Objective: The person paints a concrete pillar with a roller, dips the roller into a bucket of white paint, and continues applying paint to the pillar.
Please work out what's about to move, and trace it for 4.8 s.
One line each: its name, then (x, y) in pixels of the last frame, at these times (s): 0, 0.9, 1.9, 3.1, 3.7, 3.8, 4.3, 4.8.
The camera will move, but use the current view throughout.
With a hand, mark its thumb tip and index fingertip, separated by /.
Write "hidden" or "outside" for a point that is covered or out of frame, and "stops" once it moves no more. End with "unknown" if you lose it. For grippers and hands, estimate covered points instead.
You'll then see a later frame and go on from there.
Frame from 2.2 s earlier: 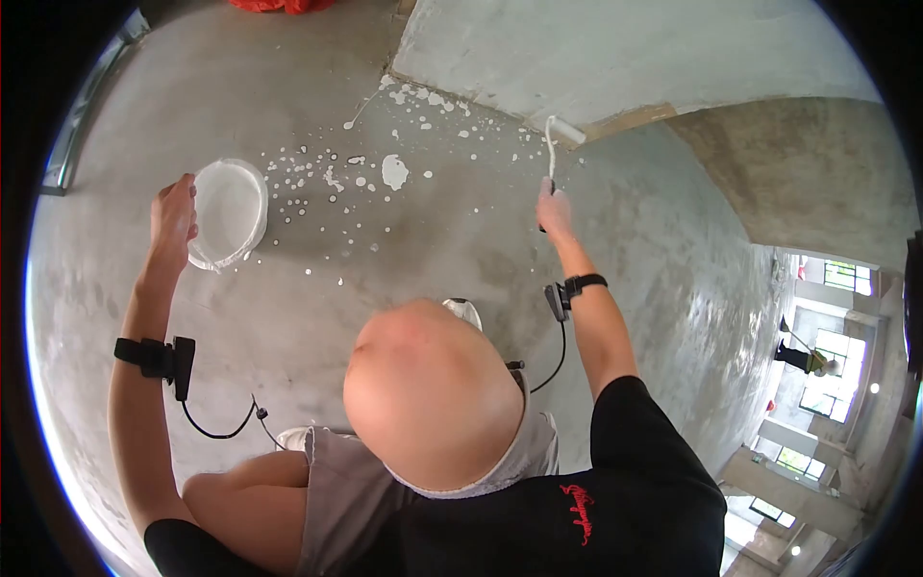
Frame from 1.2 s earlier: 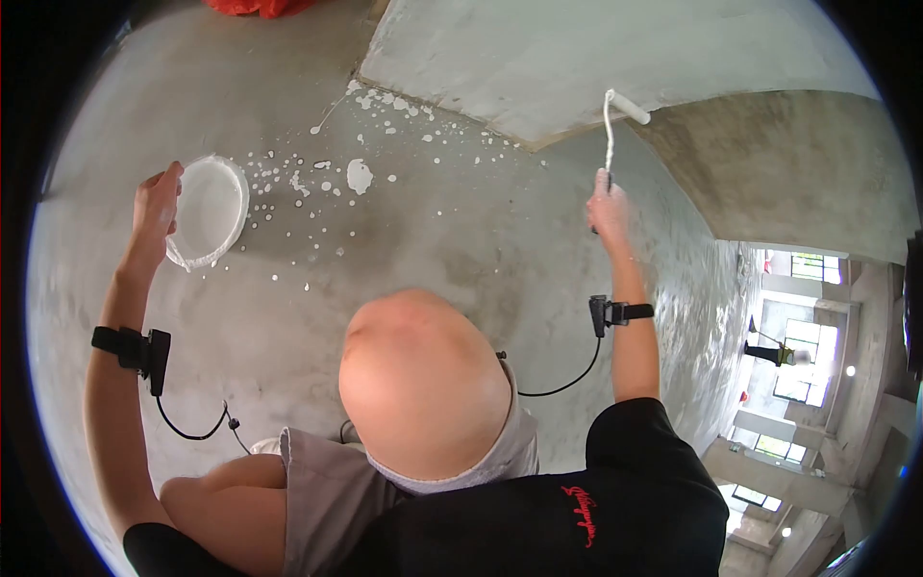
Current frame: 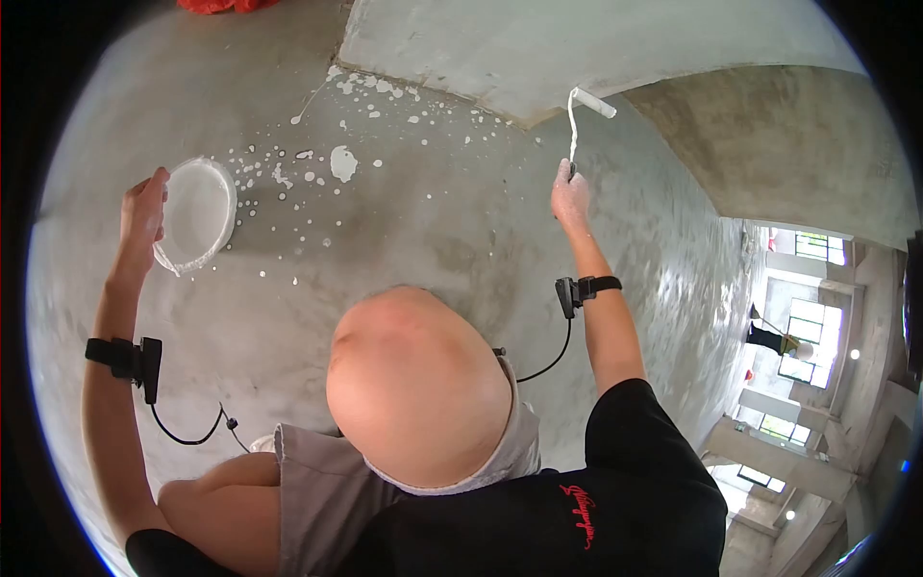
small white paint roller: (574, 130) (540, 140) (553, 139) (525, 100) (507, 135) (508, 137) (616, 110) (807, 80)
white paint bucket: (193, 215) (198, 209) (204, 196) (203, 203) (220, 198) (223, 200) (213, 199) (226, 176)
left hand: (165, 171)/(158, 197) (167, 169)/(162, 194) (174, 151)/(166, 179) (177, 158)/(169, 186) (196, 150)/(188, 178) (199, 149)/(190, 178) (193, 151)/(182, 179) (202, 129)/(201, 153)
right hand: (566, 163)/(561, 185) (539, 162)/(536, 189) (554, 163)/(552, 196) (522, 132)/(512, 169) (510, 157)/(504, 188) (510, 157)/(506, 188) (616, 145)/(609, 179) (793, 121)/(766, 142)

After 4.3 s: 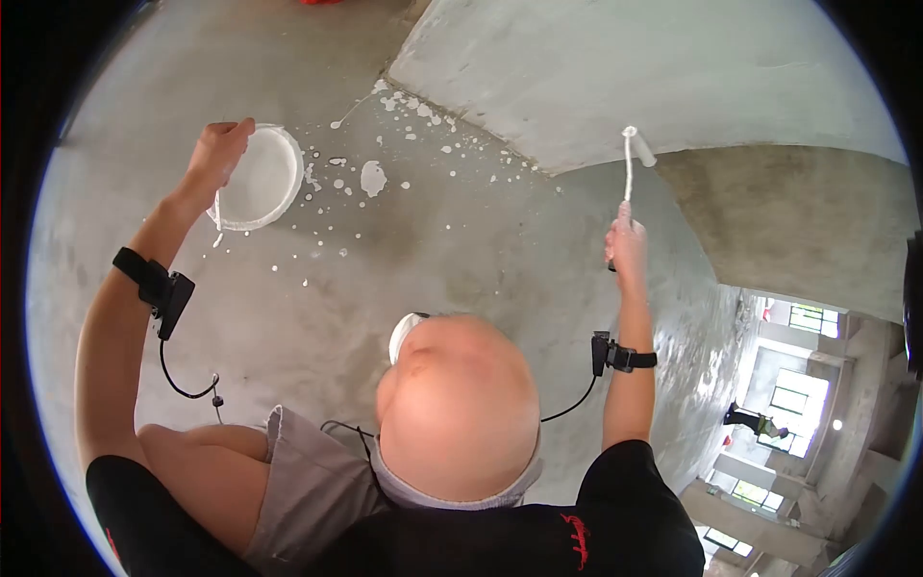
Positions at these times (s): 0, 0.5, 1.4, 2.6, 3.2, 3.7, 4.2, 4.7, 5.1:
small white paint roller: (630, 170) (805, 152) (680, 119) (638, 127) (853, 145) (712, 137) hidden (789, 113) (561, 161)
white paint bucket: (257, 177) (270, 160) (247, 167) (250, 169) (273, 133) (263, 144) (251, 158) (234, 172) (220, 193)
left hand: (249, 127)/(233, 150) (258, 110)/(252, 132) (238, 115)/(229, 139) (242, 115)/(230, 140) (248, 108)/(245, 124) (254, 98)/(250, 114) (233, 116)/(226, 133) (223, 123)/(216, 146) (207, 140)/(202, 167)
right hand: (625, 202)/(615, 232) (786, 190)/(760, 209) (647, 160)/(629, 178) (601, 160)/(576, 176) (827, 163)/(799, 171) (685, 169)/(665, 186) unknown

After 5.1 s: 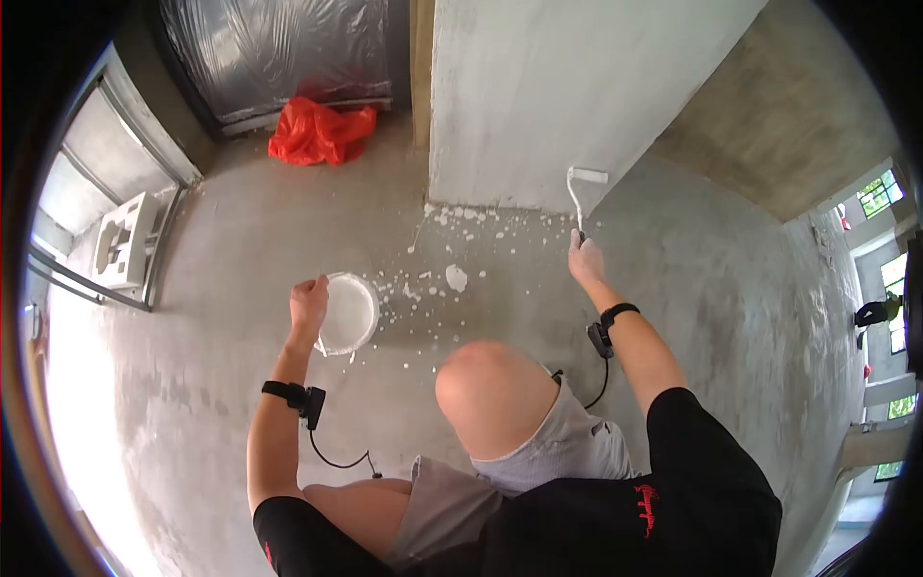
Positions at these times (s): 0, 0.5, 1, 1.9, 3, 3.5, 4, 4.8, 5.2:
small white paint roller: (577, 199) (515, 194) (523, 152) (486, 130) (447, 121) (446, 207) (436, 170) (462, 133) (462, 206)
left hand: (322, 279)/(324, 299) (323, 283)/(323, 301) (328, 281)/(327, 300) (328, 282)/(326, 303) (321, 290)/(320, 310) (311, 294)/(311, 314) stops
right hand: (573, 231)/(581, 249) (516, 234)/(521, 252) (519, 196)/(517, 217) (489, 184)/(493, 195) (440, 170)/(448, 185) (442, 237)/(448, 252) (419, 220)/(433, 222) (445, 177)/(446, 184) (462, 240)/(463, 257)

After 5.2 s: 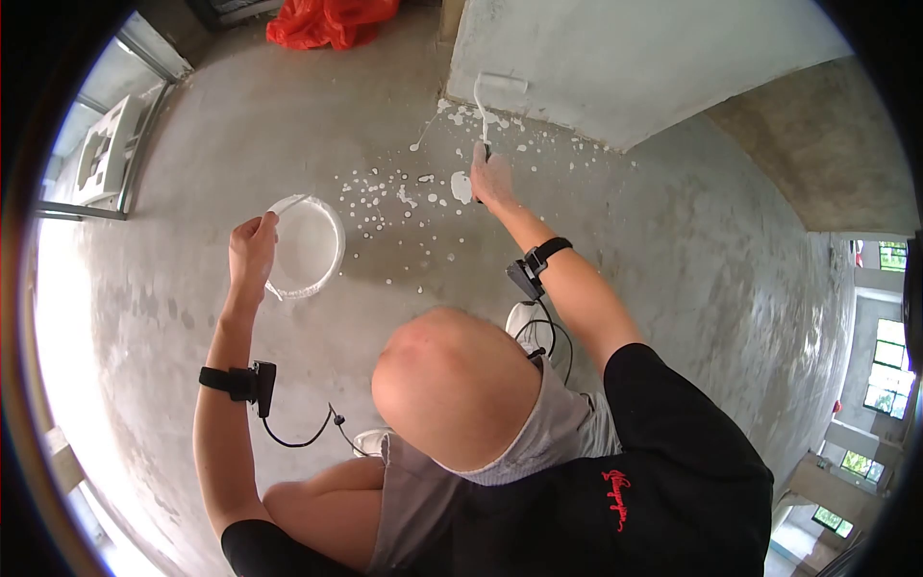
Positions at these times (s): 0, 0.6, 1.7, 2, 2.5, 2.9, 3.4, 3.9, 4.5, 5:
small white paint roller: (483, 110) (522, 96) (496, 127) (505, 95) (489, 120) (500, 102) (518, 114) (591, 150) (686, 96) (600, 145)
white paint bucket: (303, 247) (309, 249) (314, 247) (319, 248) (331, 240) (327, 246) (318, 244) (321, 247) (333, 228) (337, 230)
left hand: (272, 217)/(267, 246) (276, 215)/(274, 243) (284, 213)/(283, 237) (288, 215)/(283, 242) (298, 206)/(290, 234) (298, 207)/(292, 236) (287, 213)/(282, 241) (292, 212)/(289, 236) (305, 195)/(301, 219) (308, 197)/(302, 222)
right hand: (476, 149)/(474, 168) (516, 131)/(501, 164) (486, 152)/(480, 180) (480, 145)/(486, 149) (476, 148)/(478, 165) (485, 143)/(487, 166) (512, 152)/(508, 175) (587, 178)/(583, 202) (673, 144)/(663, 169) (593, 179)/(589, 202)

